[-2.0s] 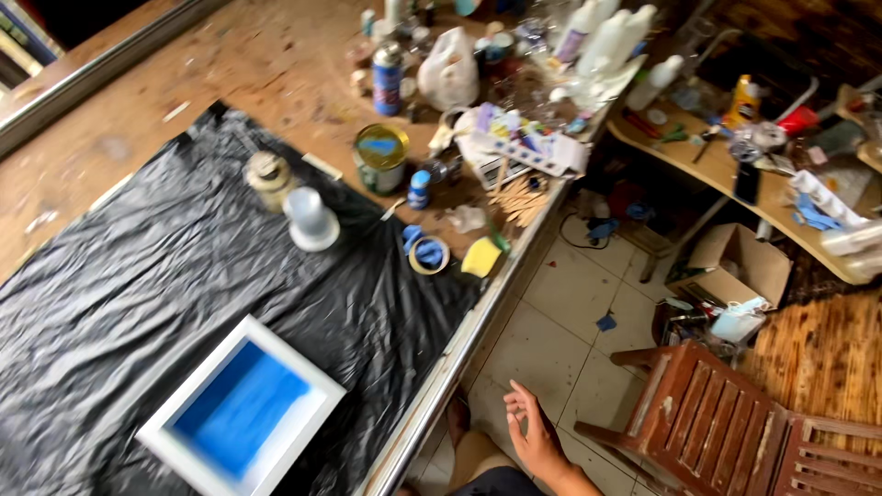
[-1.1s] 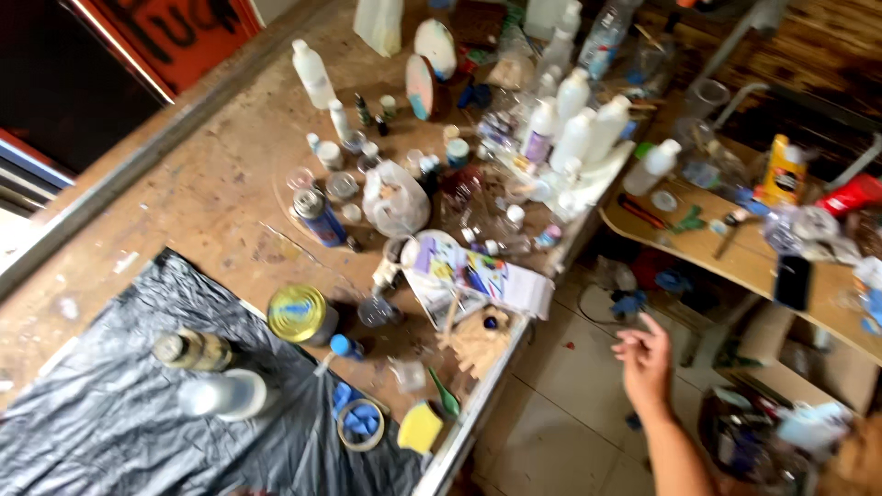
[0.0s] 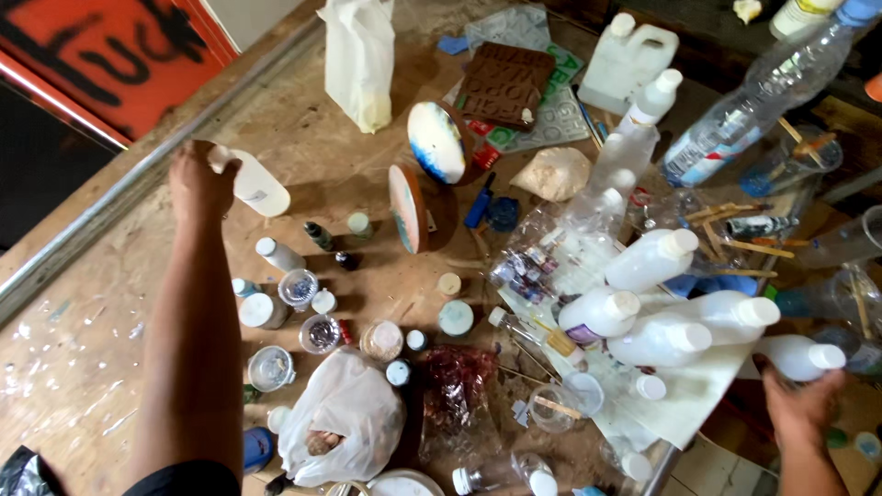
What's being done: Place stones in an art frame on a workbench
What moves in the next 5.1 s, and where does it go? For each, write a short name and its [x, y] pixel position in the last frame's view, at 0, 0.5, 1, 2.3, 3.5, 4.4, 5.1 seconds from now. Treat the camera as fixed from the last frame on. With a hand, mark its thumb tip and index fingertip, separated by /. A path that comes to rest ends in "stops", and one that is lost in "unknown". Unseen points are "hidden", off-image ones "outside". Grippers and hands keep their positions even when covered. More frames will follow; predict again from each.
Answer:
translucent plastic bottle with yellowish liquid: [254, 183] [218, 222] outside outside outside stops
translucent white plastic bottle: [795, 358] [830, 427] outside outside outside stops
white plastic bag of stones: [340, 419] [340, 419] [340, 419] [340, 419] [340, 419] [331, 375] [271, 465]
left hand: [242, 165]/[217, 152] [181, 212]/[147, 177] outside outside unknown
right hand: [765, 365]/[847, 372] [797, 405]/outside outside outside outside [343, 382]/[350, 373] [339, 465]/[342, 428]

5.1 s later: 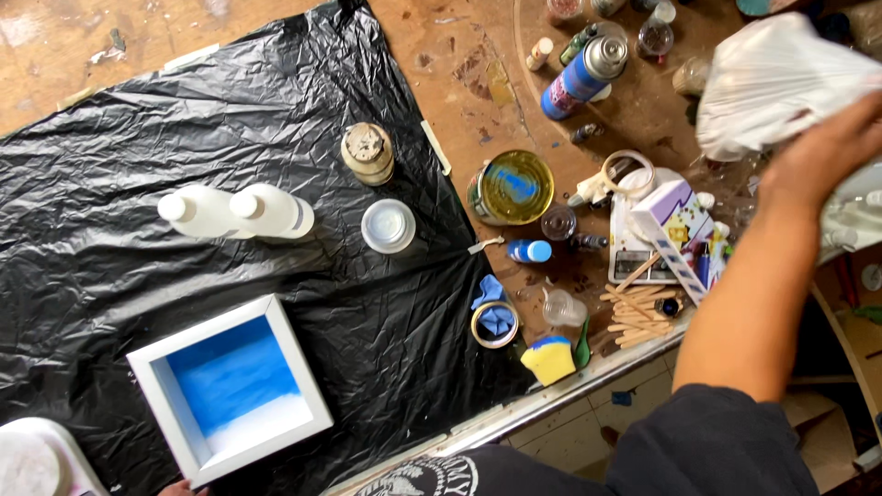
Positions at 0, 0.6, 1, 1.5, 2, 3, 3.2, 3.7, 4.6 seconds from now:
white plastic bag of stones: [779, 88] [488, 396] [386, 331] [388, 307] [391, 325] [395, 313] stops
left hand: [193, 461]/[223, 458] [187, 477]/[145, 469] [199, 474]/[169, 457] [260, 422]/[233, 403] [394, 354]/[378, 336] [396, 379]/[370, 345] [351, 346]/[357, 335] stops
right hand: [866, 101]/[848, 88] [567, 370]/[558, 349] [418, 337]/[439, 338] [414, 300]/[419, 302] [434, 377]/[436, 345] [390, 359]/[399, 345] [415, 333]/[412, 328] [418, 311]/[437, 316] [396, 323]/[411, 318]

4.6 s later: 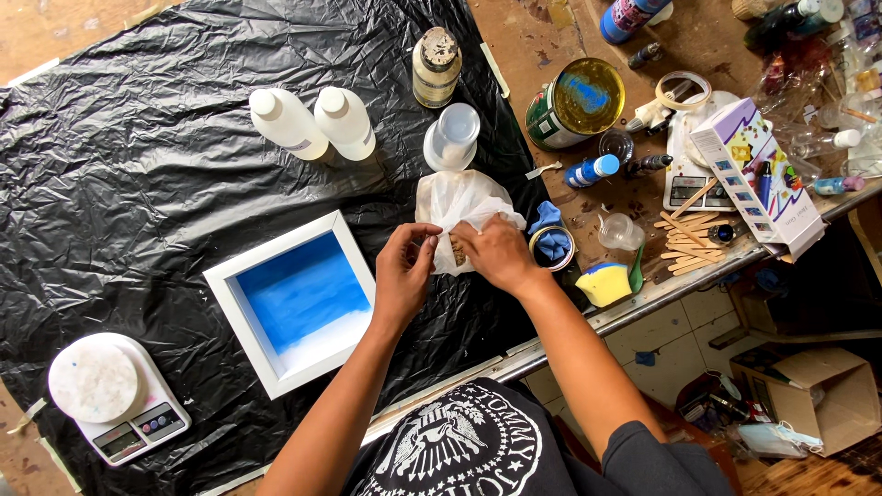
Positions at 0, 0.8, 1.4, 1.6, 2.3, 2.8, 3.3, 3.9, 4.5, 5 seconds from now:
pale elongated stone: hidden hidden hidden hidden hidden hidden hidden hidden [489, 254] [468, 283]
left hand: [431, 237]/[438, 230] [480, 272]/[470, 278] [464, 231]/[471, 215] [462, 228]/[465, 221] [466, 228]/[460, 227] [472, 242]/[472, 232] [446, 231]/[450, 214] [458, 223]/[451, 215] [448, 238]/[460, 219] [462, 242]/[472, 234]
right hand: [457, 237]/[469, 235] [488, 276]/[477, 268] [499, 234]/[506, 201] [499, 234]/[501, 204] [486, 236]/[478, 218] [477, 242]/[475, 233] [489, 225]/[488, 211] [496, 219]/[485, 202] [486, 256]/[488, 239] [486, 280]/[484, 267]

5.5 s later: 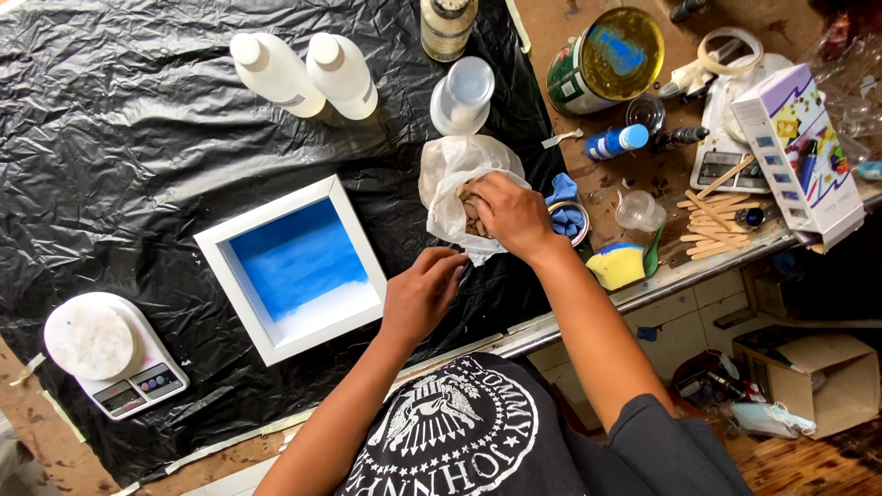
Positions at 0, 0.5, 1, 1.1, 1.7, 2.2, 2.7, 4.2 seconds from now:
small white stone: hidden [476, 203] [468, 270] [461, 258] stops
tan oblong stone: hidden hidden hidden hidden [508, 222] [482, 275] [385, 309] [352, 294]
left hand: [454, 267]/[460, 256] [437, 259]/[444, 244] [413, 241]/[423, 278] [411, 246]/[422, 284] [453, 280]/[452, 263] [436, 284]/[439, 264] [373, 324]/[368, 307] [318, 304]/[326, 290]
right hand: [475, 198]/[468, 190] [469, 215]/[465, 191] [465, 281]/[469, 271] [473, 269]/[476, 263] [498, 231]/[500, 222] [480, 281]/[481, 267] [400, 296]/[395, 311] [477, 269]/[493, 271]

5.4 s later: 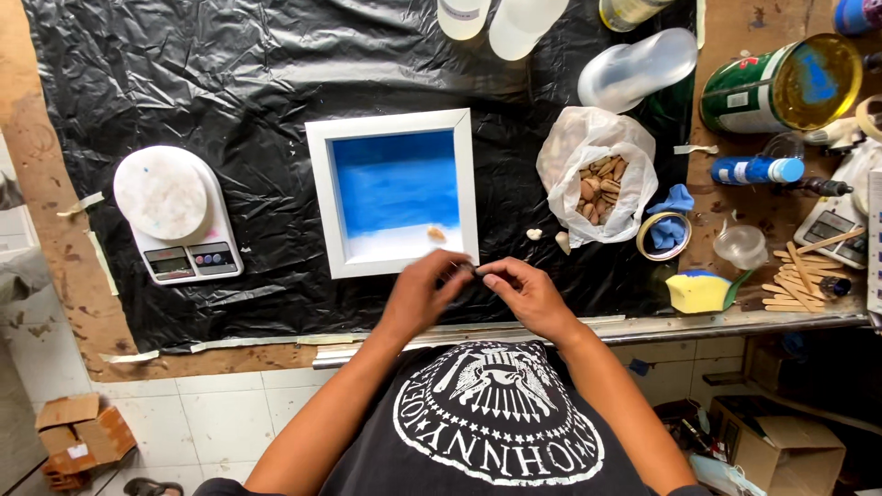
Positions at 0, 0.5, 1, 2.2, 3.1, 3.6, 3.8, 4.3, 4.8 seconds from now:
round gray-brown stone: [477, 271] [411, 237] [425, 236] stops
small brown stone: hidden hidden hidden hidden [596, 225] [584, 251] stops
left hand: [469, 277]/[472, 259] [413, 245]/[420, 231] [416, 248]/[420, 232] [404, 238]/[408, 232] [430, 263]/[430, 263] [444, 308]/[425, 340] [435, 304]/[420, 343] [469, 277]/[466, 284] [560, 191]/[561, 188]
right hand: [488, 279]/[481, 273] [553, 264]/[541, 256] [588, 249]/[578, 241] [595, 203]/[598, 186] [595, 232]/[601, 216] [599, 248]/[597, 241] [630, 206]/[620, 192] [600, 190]/[593, 176] [598, 161]/[580, 148]

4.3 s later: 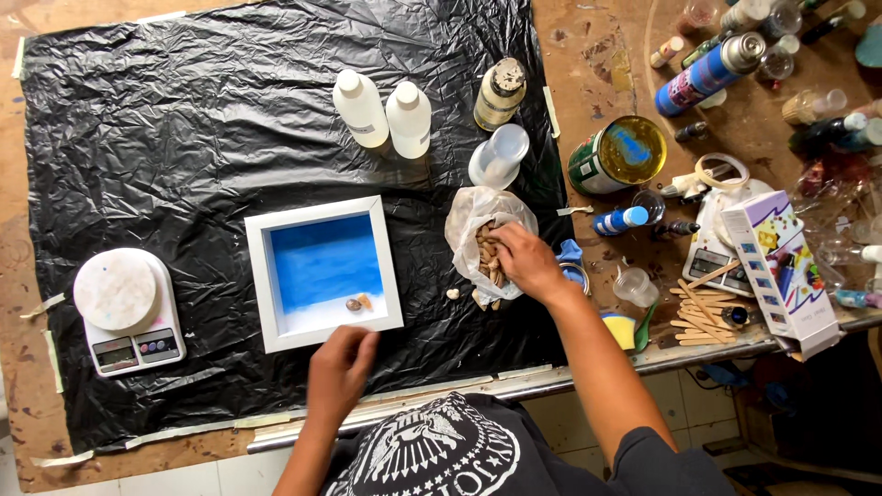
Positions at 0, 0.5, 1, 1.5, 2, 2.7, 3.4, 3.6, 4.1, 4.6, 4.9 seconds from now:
white plastic bag of stones: [489, 238] [482, 232] [475, 229] [478, 229] [476, 229] [471, 229] [477, 230] stops
left hand: [375, 331]/[376, 339] [458, 252]/[458, 250] [451, 242]/[440, 219] [438, 256]/[437, 232] [446, 251]/[442, 243] [443, 289]/[443, 289] [446, 255]/[451, 250] [455, 244]/[457, 240] [435, 287]/[433, 287] [437, 249]/[430, 238] [439, 254]/[426, 247]
right hand: [497, 250]/[490, 239] [490, 226]/[475, 218] [464, 240]/[458, 228] [459, 244]/[456, 230] [479, 262]/[472, 252] [485, 256]/[470, 249] [491, 266]/[482, 258] stops

